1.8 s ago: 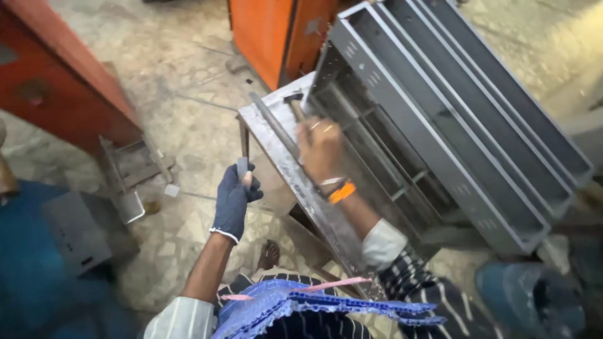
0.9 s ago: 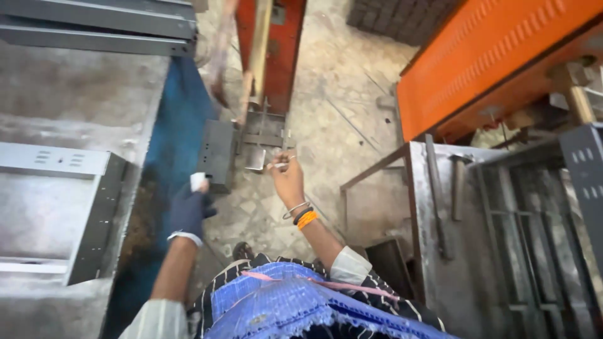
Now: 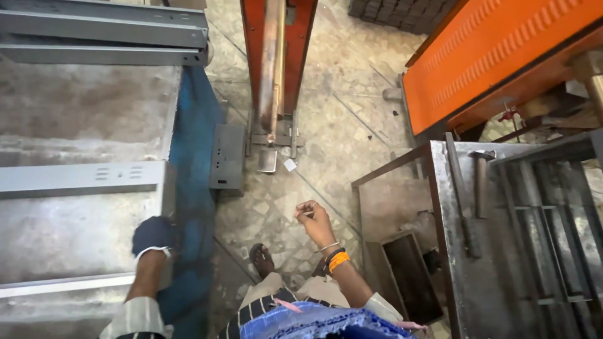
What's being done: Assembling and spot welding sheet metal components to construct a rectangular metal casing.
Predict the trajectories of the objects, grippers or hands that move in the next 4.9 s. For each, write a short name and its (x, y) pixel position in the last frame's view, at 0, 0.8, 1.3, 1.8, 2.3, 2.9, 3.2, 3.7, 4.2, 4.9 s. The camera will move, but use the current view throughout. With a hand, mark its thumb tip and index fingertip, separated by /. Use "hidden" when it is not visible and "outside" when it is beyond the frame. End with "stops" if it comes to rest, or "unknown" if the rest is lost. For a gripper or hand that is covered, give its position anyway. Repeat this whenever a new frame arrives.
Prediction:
grey sheet metal casing frame: (85, 221) (369, 242) (420, 249) (372, 236) (325, 227) (296, 220) (286, 220) (289, 216) (287, 210) (295, 210)
small flat metal strip: hidden hidden (367, 227) (319, 240) (295, 225) (264, 174) (248, 149) (256, 143) (265, 138) hidden
left hand: (175, 226)/(169, 226) (397, 217)/(384, 226) (372, 229)/(372, 238) (326, 250)/(330, 253) (301, 230)/(308, 237) (263, 184)/(263, 187) (244, 154)/(247, 142) (267, 144)/(271, 127) (277, 142)/(267, 113) (274, 151)/(271, 124)
right hand: (297, 214)/(298, 209) (381, 198)/(364, 190) (375, 213)/(362, 199) (338, 202)/(324, 193) (313, 186)/(318, 160) (293, 212)/(308, 153) (295, 209)/(308, 154) (295, 207)/(307, 153) (294, 206)/(306, 152) (291, 200)/(307, 150)

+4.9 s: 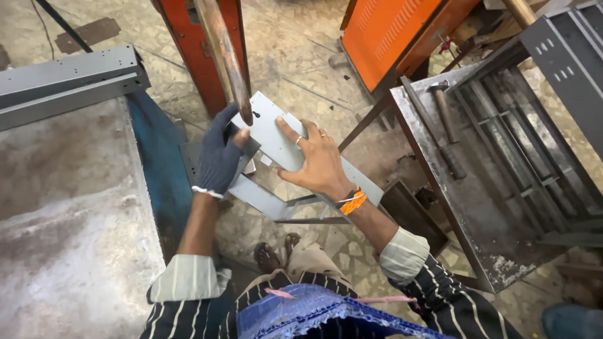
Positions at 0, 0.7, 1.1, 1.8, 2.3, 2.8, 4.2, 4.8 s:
small flat metal strip: hidden hidden hidden (236, 133) (245, 144) stops
left hand: (245, 132)/(232, 108) (259, 133)/(232, 121) (260, 134)/(235, 119) (249, 133)/(231, 118) (243, 138)/(230, 121) (263, 149)/(240, 120) (258, 146)/(241, 126) (259, 146)/(239, 123)
right hand: (279, 172)/(276, 118) (281, 174)/(277, 120) (282, 176)/(281, 121) (278, 172)/(280, 117) (280, 173)/(281, 118) (277, 179)/(287, 113) (279, 176)/(290, 109) (280, 176)/(291, 108)

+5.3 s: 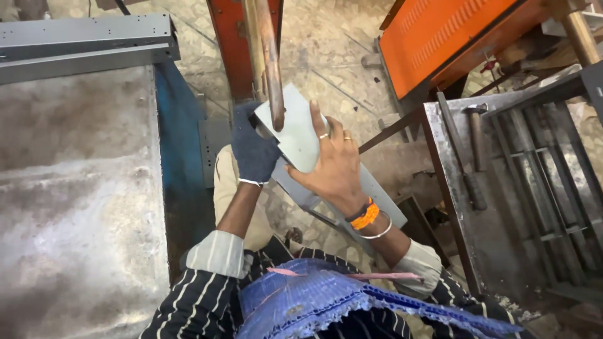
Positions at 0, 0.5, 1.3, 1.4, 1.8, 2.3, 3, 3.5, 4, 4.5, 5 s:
grey sheet metal casing frame: (316, 162) (319, 163) (335, 143) (337, 144) (331, 150) (321, 174) (343, 206) (361, 218) (357, 208) (301, 205) (301, 197)
small flat metal strip: (264, 130) (270, 141) (279, 141) (280, 142) (281, 144) (278, 148) (276, 155) (276, 159) (302, 147) (345, 167) (384, 183)
left hand: (282, 127)/(259, 104) (284, 139)/(257, 106) (305, 142)/(261, 121) (305, 143)/(263, 123) (298, 144)/(262, 113) (298, 156)/(269, 116) (288, 183)/(283, 154) (268, 168)/(268, 168) (290, 158)/(291, 160) (336, 181)/(340, 171) (364, 205)/(370, 187)
right hand: (289, 169)/(318, 100) (294, 167)/(320, 99) (320, 163)/(314, 96) (320, 164)/(312, 99) (316, 166)/(317, 99) (301, 181)/(339, 114) (320, 214)/(356, 151) (348, 232)/(396, 162) (424, 252)/(488, 175) (428, 197)/(457, 171) (343, 206)/(351, 203)

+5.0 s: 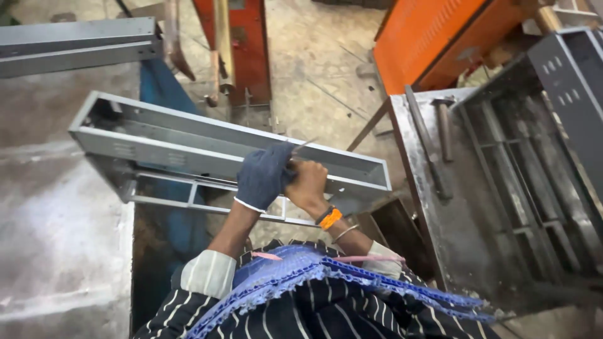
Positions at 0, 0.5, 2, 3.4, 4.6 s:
grey sheet metal casing frame: (231, 160) (255, 173) (185, 208) (174, 132) (184, 148)
small flat metal strip: (303, 145) hidden (157, 144) (145, 79) (191, 139)
left hand: (288, 167)/(288, 147) (129, 145)/(123, 131) (143, 153)/(160, 167) (131, 86)/(148, 101) (175, 142)/(177, 136)
right hand: (280, 176)/(289, 174) (281, 188)/(299, 176) (249, 157)/(245, 144) (199, 115)/(208, 59) (196, 144)/(195, 133)

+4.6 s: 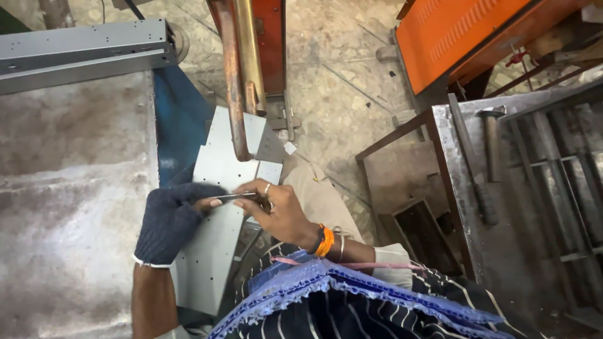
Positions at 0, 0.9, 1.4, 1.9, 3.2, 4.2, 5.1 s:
small flat metal strip: (234, 196) (287, 127) (275, 125) (272, 122) (265, 127) stops
left hand: (216, 203)/(217, 191) (223, 166)/(203, 143) (225, 164)/(206, 145) (223, 157)/(214, 140) (213, 163)/(206, 157) (220, 164)/(210, 151) (215, 164)/(201, 155)
right hand: (241, 204)/(238, 189) (299, 134)/(292, 127) (273, 123)/(267, 111) (269, 127)/(259, 115) (261, 129)/(254, 120) (263, 132)/(258, 126) (242, 165)/(258, 123)

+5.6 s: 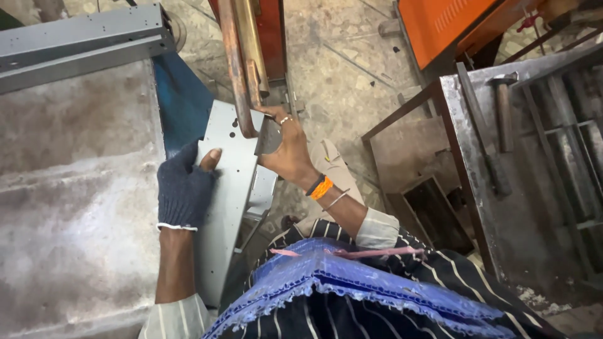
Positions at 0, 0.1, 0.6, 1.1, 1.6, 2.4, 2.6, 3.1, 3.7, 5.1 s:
grey sheet metal casing frame: (229, 198) (228, 196) (228, 193) (222, 185) (178, 183) (185, 183) (188, 199) (215, 223) (232, 237) (367, 181)
small flat metal strip: (266, 115) (265, 113) (264, 107) (265, 118) (265, 129) (264, 134) (270, 138) (284, 145) (304, 152) (408, 116)
left hand: (218, 152)/(207, 147) (217, 151)/(208, 143) (210, 140)/(210, 137) (210, 133)/(204, 128) (200, 117)/(188, 119) (188, 112)/(186, 128) (177, 119)/(186, 139) (198, 151)/(198, 176) (220, 176)/(220, 187) (419, 134)/(391, 144)
right hand: (244, 149)/(259, 108) (244, 151)/(259, 109) (246, 146)/(258, 102) (279, 152)/(267, 104) (259, 175)/(264, 125) (268, 157)/(266, 129) (275, 151)/(271, 134) (289, 149)/(283, 141) (314, 157)/(314, 152) (418, 206)/(419, 203)

